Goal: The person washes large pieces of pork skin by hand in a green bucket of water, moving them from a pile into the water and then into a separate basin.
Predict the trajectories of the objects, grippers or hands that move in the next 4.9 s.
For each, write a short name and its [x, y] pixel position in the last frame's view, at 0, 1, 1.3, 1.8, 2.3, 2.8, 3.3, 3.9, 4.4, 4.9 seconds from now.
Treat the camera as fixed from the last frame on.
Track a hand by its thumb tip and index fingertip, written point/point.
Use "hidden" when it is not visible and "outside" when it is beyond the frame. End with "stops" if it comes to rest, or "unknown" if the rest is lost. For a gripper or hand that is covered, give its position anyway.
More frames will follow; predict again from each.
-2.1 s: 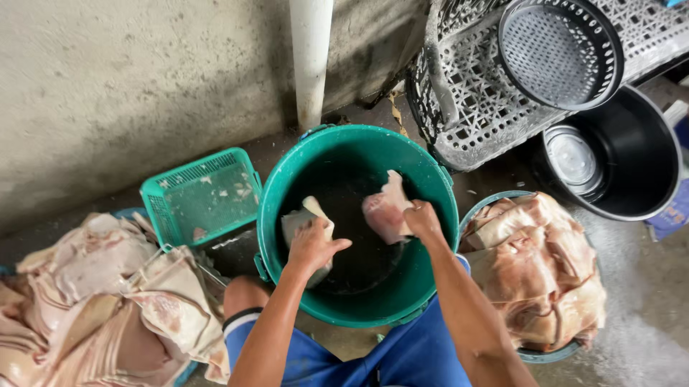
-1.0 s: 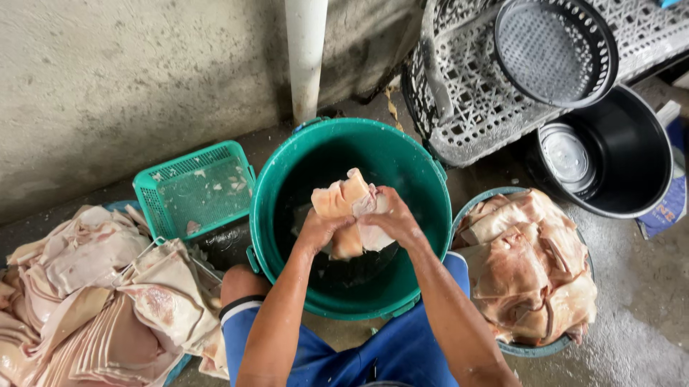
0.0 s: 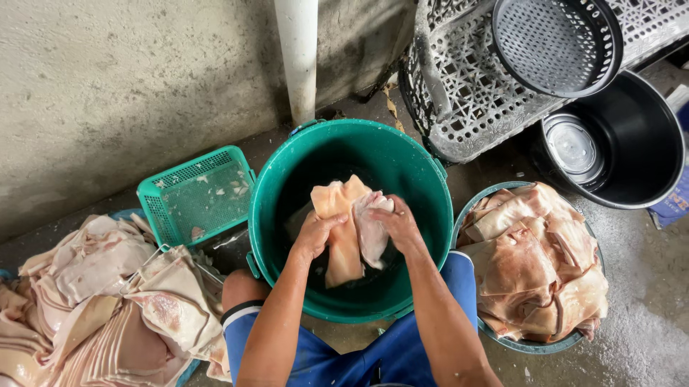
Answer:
bunch of pork skin pieces: [350, 224] [348, 224] [354, 207] [347, 204] [349, 211] [360, 228] [361, 224] [358, 211] stops
left hand: [344, 216]/[346, 206] [332, 204]/[327, 194] [368, 227]/[348, 193] [339, 213]/[324, 188] [319, 205]/[311, 193] [358, 235]/[352, 210] [358, 229]/[358, 220] [344, 225]/[354, 211] [348, 229]/[358, 209] [330, 226]/[351, 207]
right hand: [371, 213]/[381, 197] [370, 219]/[375, 216] [363, 222]/[376, 206] [355, 228]/[368, 208] [381, 220]/[392, 200] [377, 226]/[386, 201] [389, 220]/[397, 192] [367, 230]/[362, 207] [379, 221]/[371, 184] [366, 220]/[362, 193]

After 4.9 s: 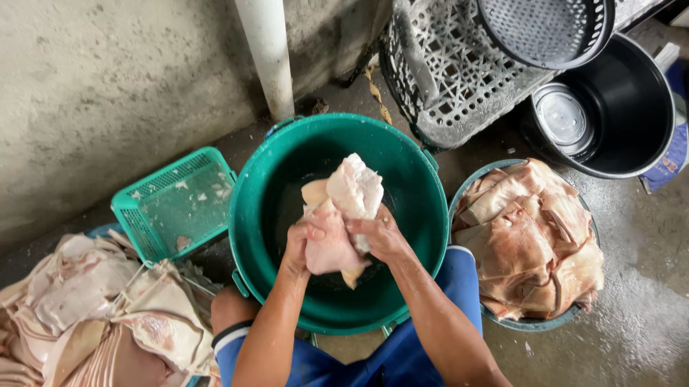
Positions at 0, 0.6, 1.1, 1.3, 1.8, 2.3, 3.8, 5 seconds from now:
bunch of pork skin pieces: [342, 218] [329, 226] [323, 202] [320, 214] [326, 229] [328, 208] [322, 229] [323, 254]
left hand: [314, 236]/[335, 213] [305, 232]/[313, 209] [311, 215]/[313, 200] [298, 219]/[297, 214] [317, 239]/[314, 239] [307, 227]/[312, 220] [315, 251]/[308, 248] [315, 238]/[306, 234]
right hand: [351, 227]/[345, 197] [437, 201]/[444, 170] [354, 195]/[345, 173] [326, 238]/[306, 224] [335, 218]/[343, 214] [350, 194]/[352, 197] [345, 217]/[346, 220] [336, 237]/[338, 238]

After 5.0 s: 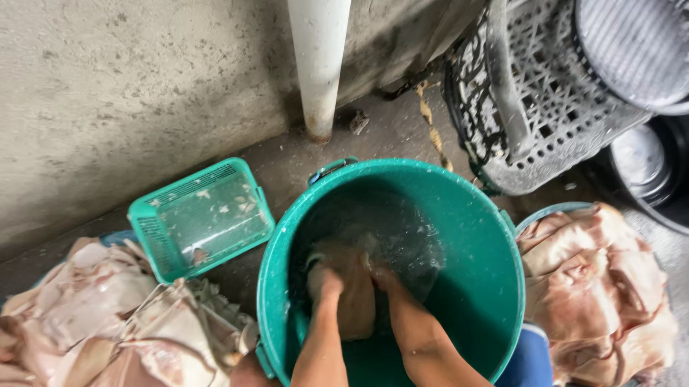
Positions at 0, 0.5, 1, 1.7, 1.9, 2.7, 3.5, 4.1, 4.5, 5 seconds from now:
bunch of pork skin pieces: [347, 285] [356, 263] [354, 270] [349, 251] [348, 253] [334, 266] [342, 260] [335, 277] [356, 248] [403, 287]
left hand: [341, 272]/[330, 264] [321, 249]/[310, 251] [327, 258]/[337, 259] [336, 259]/[333, 258] [330, 264]/[333, 262] [314, 266]/[319, 269] [307, 274]/[316, 267] [325, 268]/[321, 271] [355, 259]/[344, 245] [371, 335]/[364, 292]
right hand: [361, 263]/[363, 263] [387, 244]/[386, 242] [373, 257]/[378, 251] [380, 239]/[392, 236] [331, 257]/[332, 249] [322, 267]/[322, 273] [333, 250]/[340, 250] [346, 271]/[341, 270] [377, 251]/[371, 241] [431, 342]/[439, 307]

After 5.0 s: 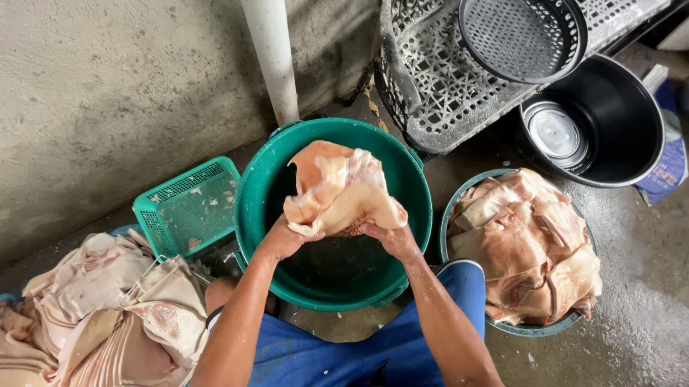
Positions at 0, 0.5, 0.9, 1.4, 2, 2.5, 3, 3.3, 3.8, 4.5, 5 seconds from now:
bunch of pork skin pieces: [342, 193] [328, 203] stops
left hand: [323, 235]/[319, 207] [315, 241]/[309, 222] [314, 234]/[314, 222] [316, 233]/[314, 223] [315, 238]/[313, 230] [314, 237]/[312, 230] [312, 237]/[310, 226] [312, 237]/[312, 225] [313, 238]/[313, 226] [310, 241]/[310, 230] [318, 237]/[322, 223]

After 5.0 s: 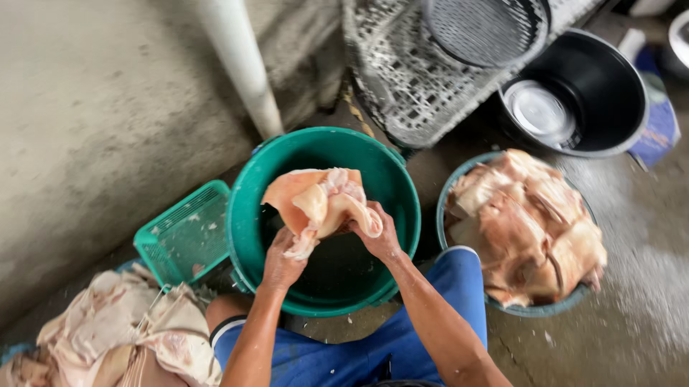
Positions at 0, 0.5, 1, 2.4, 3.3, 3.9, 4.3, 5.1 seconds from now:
bunch of pork skin pieces: [321, 204] [484, 149] [568, 215] [503, 207] stops
bunch of pork skin sheets: hidden hidden hidden hidden [328, 244] [314, 260] [300, 258] [297, 241]
left hand: [311, 241]/[312, 227] [453, 172]/[452, 156] [561, 199]/[545, 177] [315, 187]/[307, 160] [332, 242]/[335, 249] [326, 263]/[321, 269] [310, 269]/[309, 268] [298, 231]/[297, 236]
right hand: [349, 224]/[356, 205] [487, 194]/[503, 178] [580, 230]/[597, 240] [332, 184]/[340, 160] [327, 210]/[327, 212] [351, 232]/[356, 228] [345, 234]/[349, 231] [333, 240]/[336, 237]

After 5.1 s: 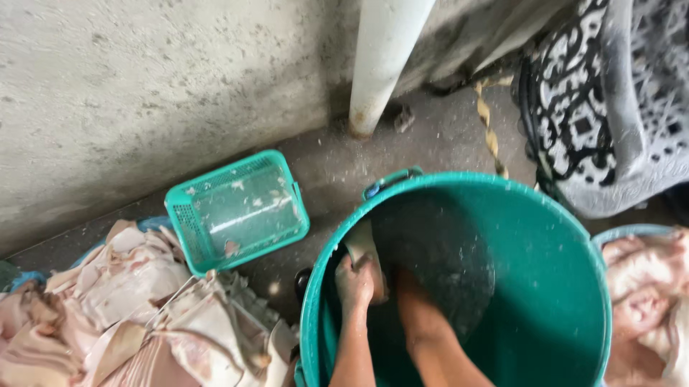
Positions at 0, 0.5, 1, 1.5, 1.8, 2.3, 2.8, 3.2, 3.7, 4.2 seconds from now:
bunch of pork skin sheets: [364, 258] [380, 259] [405, 264] [399, 258] [390, 255] [395, 248] [399, 247] [401, 239] [390, 257] [401, 254]
left hand: [370, 249]/[364, 249] [348, 257]/[341, 255] [360, 249]/[349, 252] [378, 251]/[388, 254] [382, 259]/[383, 257] [388, 258]/[366, 230] [395, 259]/[374, 234] [387, 251]/[389, 247] [363, 245]/[365, 236] [374, 264]/[361, 260]
right hand: [390, 242]/[392, 236] [429, 239]/[434, 228] [437, 252]/[442, 242] [429, 250]/[426, 245] [401, 246]/[415, 239] [414, 262]/[408, 258] [408, 258]/[410, 260] [425, 255]/[431, 256] [401, 269]/[400, 266] [416, 258]/[410, 257]

